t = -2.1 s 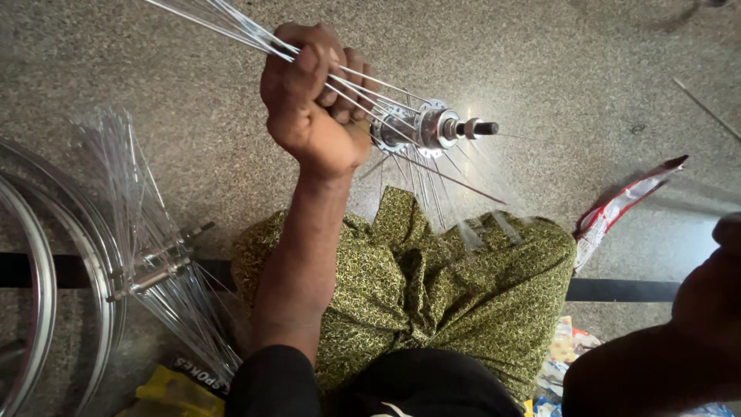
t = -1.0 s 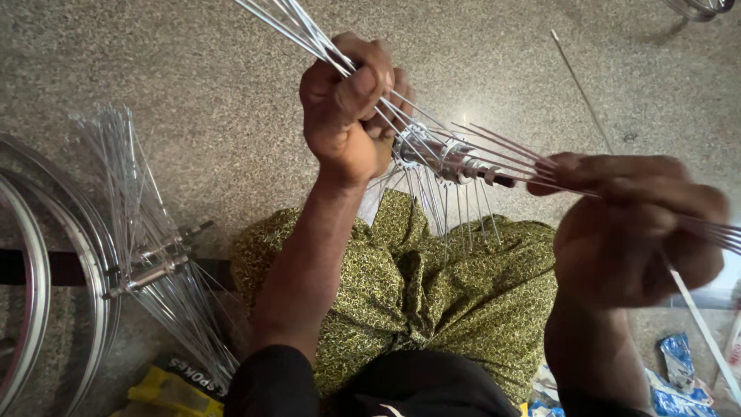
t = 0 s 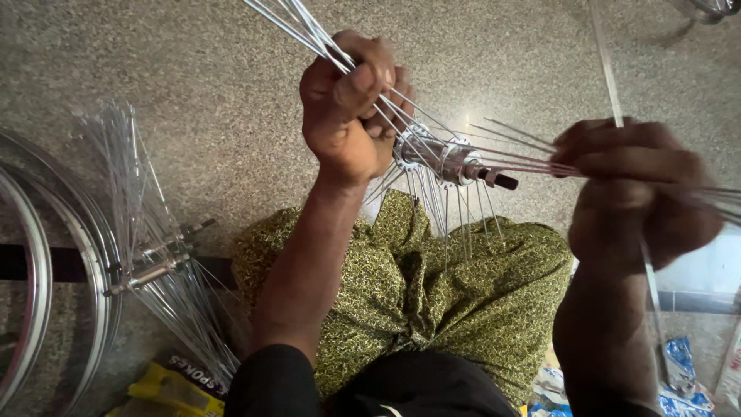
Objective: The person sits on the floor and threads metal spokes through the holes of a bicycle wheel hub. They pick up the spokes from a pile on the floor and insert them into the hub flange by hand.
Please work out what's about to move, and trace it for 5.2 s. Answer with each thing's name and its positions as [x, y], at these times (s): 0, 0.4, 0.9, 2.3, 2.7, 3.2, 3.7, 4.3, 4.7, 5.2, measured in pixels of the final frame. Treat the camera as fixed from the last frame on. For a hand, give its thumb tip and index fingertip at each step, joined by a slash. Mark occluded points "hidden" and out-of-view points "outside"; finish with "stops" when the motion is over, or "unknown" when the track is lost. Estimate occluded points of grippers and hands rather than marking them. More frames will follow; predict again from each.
silver wheel hub with threaded spokes: [438, 155] [436, 167] [437, 167] [441, 158] [440, 154] [440, 147] [435, 149] [430, 142] [428, 137] [428, 127]
small bunch of metal spokes: [614, 178] [626, 177] [593, 206] [582, 196] [581, 190] [592, 152] [583, 152] [604, 165] [634, 152] [640, 222]
left hand: [362, 76]/[384, 91] [369, 89]/[388, 100] [376, 89]/[394, 100] [383, 89]/[403, 92] [390, 90]/[408, 87] [378, 82]/[393, 89] [366, 68]/[381, 82] [361, 58]/[379, 75] [359, 60]/[374, 74] [347, 58]/[364, 63]
right hand: [655, 195]/[603, 169] [707, 234]/[666, 188] [672, 245]/[630, 206] [588, 202]/[561, 167] [588, 187]/[559, 159] [610, 139]/[555, 154] [503, 150]/[510, 134] [594, 172]/[594, 178] [680, 171]/[666, 177] [706, 226]/[695, 227]

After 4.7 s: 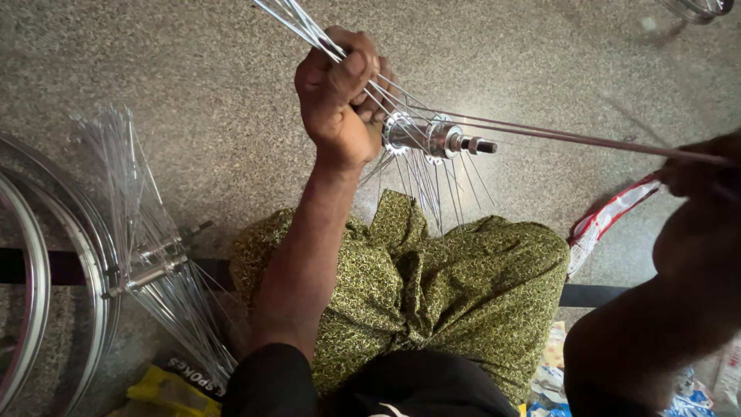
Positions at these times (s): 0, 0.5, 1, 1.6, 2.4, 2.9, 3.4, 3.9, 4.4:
silver wheel hub with threaded spokes: [421, 136] [421, 126] [427, 124] [428, 121] [429, 117] [429, 115] [430, 105] [426, 110] [429, 116]
small bunch of metal spokes: [625, 146] [635, 216] [623, 204] [626, 214] [607, 179] [595, 155] [524, 124] [595, 267] hidden
left hand: [352, 62]/[367, 75] [340, 59]/[357, 65] [334, 61]/[349, 71] [340, 62]/[356, 72] [339, 59]/[355, 65] [328, 41]/[342, 59] [327, 44]/[343, 52] [340, 35]/[353, 54] [324, 30]/[340, 59]
right hand: [670, 164]/[658, 170] [699, 219]/[689, 220] [680, 220]/[676, 221] [681, 231]/[683, 231] [581, 179]/[591, 174] [594, 157]/[595, 152] [501, 128]/[494, 129] [599, 153]/[573, 167] [601, 261]/[587, 258]

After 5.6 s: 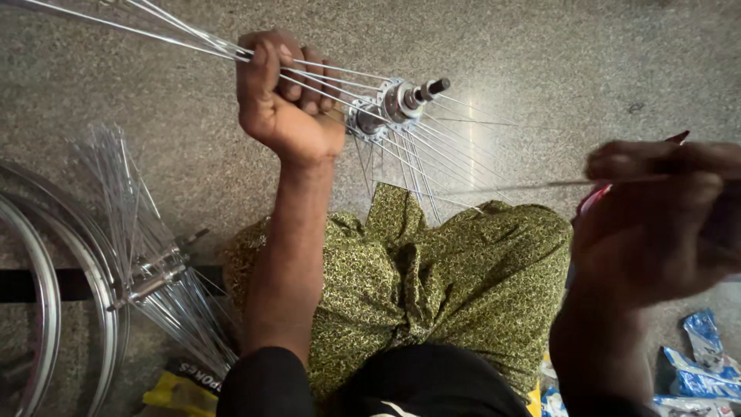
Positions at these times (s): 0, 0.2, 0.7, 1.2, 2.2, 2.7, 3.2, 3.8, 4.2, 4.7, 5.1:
silver wheel hub with threaded spokes: [387, 110] [389, 113] [389, 113] [385, 111] [388, 113] [389, 115] [390, 119] [393, 119] [381, 119] [356, 116] [354, 107]
small bunch of metal spokes: [602, 181] [594, 142] [576, 106] [567, 107] [551, 107] [542, 85] [544, 81] [452, 93] hidden hidden hidden
left hand: [258, 48]/[283, 70] [265, 50]/[290, 73] [263, 45]/[289, 73] [260, 38]/[284, 69] [267, 42]/[286, 65] [266, 40]/[291, 71] [273, 38]/[294, 69] [274, 37]/[294, 67] [271, 62]/[287, 72] [241, 93]/[250, 89] [215, 69]/[229, 74]
right hand: [703, 173]/[683, 160] [695, 132]/[675, 113] [624, 83]/[605, 76] [647, 99]/[624, 96] [503, 101]/[480, 109] [480, 93]/[468, 113] [512, 81]/[500, 89] [454, 109]/[477, 72] [619, 101]/[615, 100] [444, 195]/[438, 187] [438, 138]/[438, 126]

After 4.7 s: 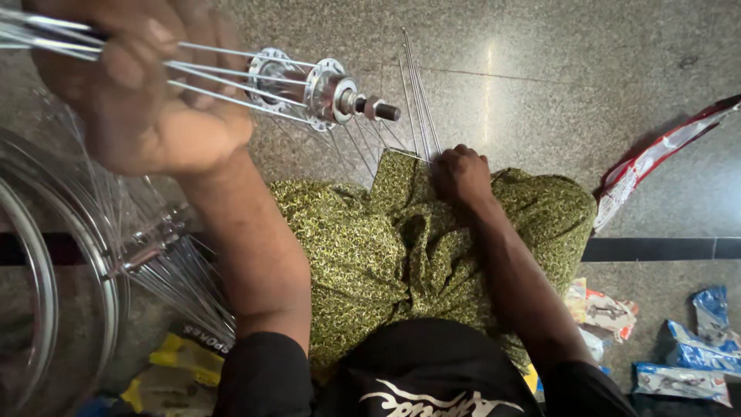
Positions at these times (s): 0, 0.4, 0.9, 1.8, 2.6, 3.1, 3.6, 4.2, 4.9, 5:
silver wheel hub with threaded spokes: [303, 88] [305, 75] [300, 66] [306, 68] [321, 98] [356, 125] [445, 187] [424, 155] [433, 162] [431, 166]
bundle of loose metal spokes: [418, 104] [418, 104] [409, 94] [422, 101] [425, 129] [689, 186] [703, 216] [607, 202] outside outside
left hand: [143, 61]/[154, 56] [107, 30]/[128, 35] [120, 48]/[131, 42] [136, 34]/[140, 27] outside/[159, 22] outside/[248, 31] [374, 33]/[402, 76] outside/[378, 36] [349, 15]/[373, 63] [350, 20]/[374, 65]
right hand: [445, 166]/[439, 157] [441, 101]/[441, 87] [398, 98]/[413, 90] [415, 101]/[429, 107] [427, 123]/[440, 116] [611, 189]/[592, 186] [638, 208]/[619, 201] [580, 211]/[565, 204] outside outside

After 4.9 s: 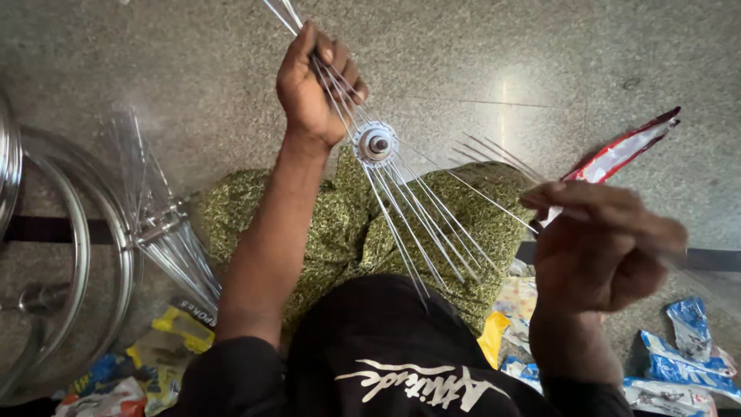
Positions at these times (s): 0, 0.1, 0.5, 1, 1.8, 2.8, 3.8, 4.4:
bundle of loose metal spokes: [585, 214] [581, 238] [538, 225] [532, 219] [501, 173] [549, 208] [533, 222] [566, 188]
left hand: [300, 26]/[321, 62] [301, 30]/[322, 64] [291, 34]/[316, 68] [284, 39]/[310, 70] [294, 44]/[319, 70] [287, 54]/[313, 84] [284, 75]/[316, 98] [282, 74]/[313, 96]
right hand: [639, 247]/[606, 212] [594, 252]/[569, 216] [487, 200]/[481, 182] [474, 188]/[471, 179] [424, 142]/[440, 137] [490, 172]/[486, 159] [476, 195]/[478, 175] [501, 163]/[491, 151]

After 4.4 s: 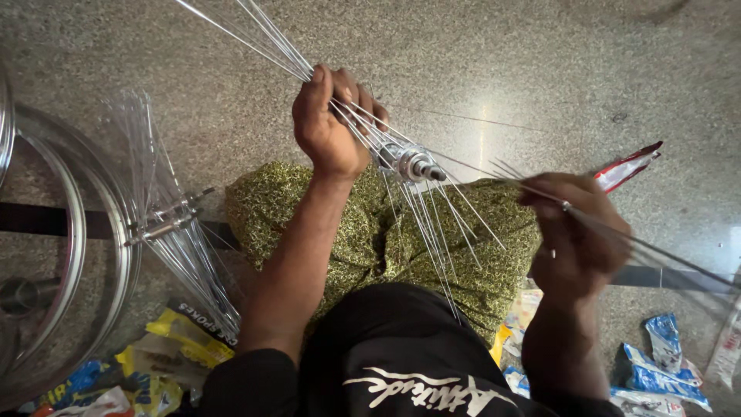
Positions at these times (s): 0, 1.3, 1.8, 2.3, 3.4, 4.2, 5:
silver wheel hub with threaded spokes: [404, 161] [402, 156] [404, 158] [404, 157] [402, 159] [418, 140] [453, 205]
bundle of loose metal spokes: [608, 232] [573, 213] [576, 195] [571, 203] [557, 207] hidden hidden
left hand: [315, 77]/[343, 102] [317, 96]/[347, 114] [316, 96]/[348, 114] [318, 97]/[349, 113] [315, 98]/[344, 115] [327, 71]/[360, 89] [504, 119]/[488, 151]
right hand: [541, 197]/[533, 184] [557, 213]/[532, 187] [561, 200]/[537, 178] [514, 185]/[494, 175] [476, 180]/[454, 169] [585, 294]/[611, 215] [486, 94]/[487, 50]

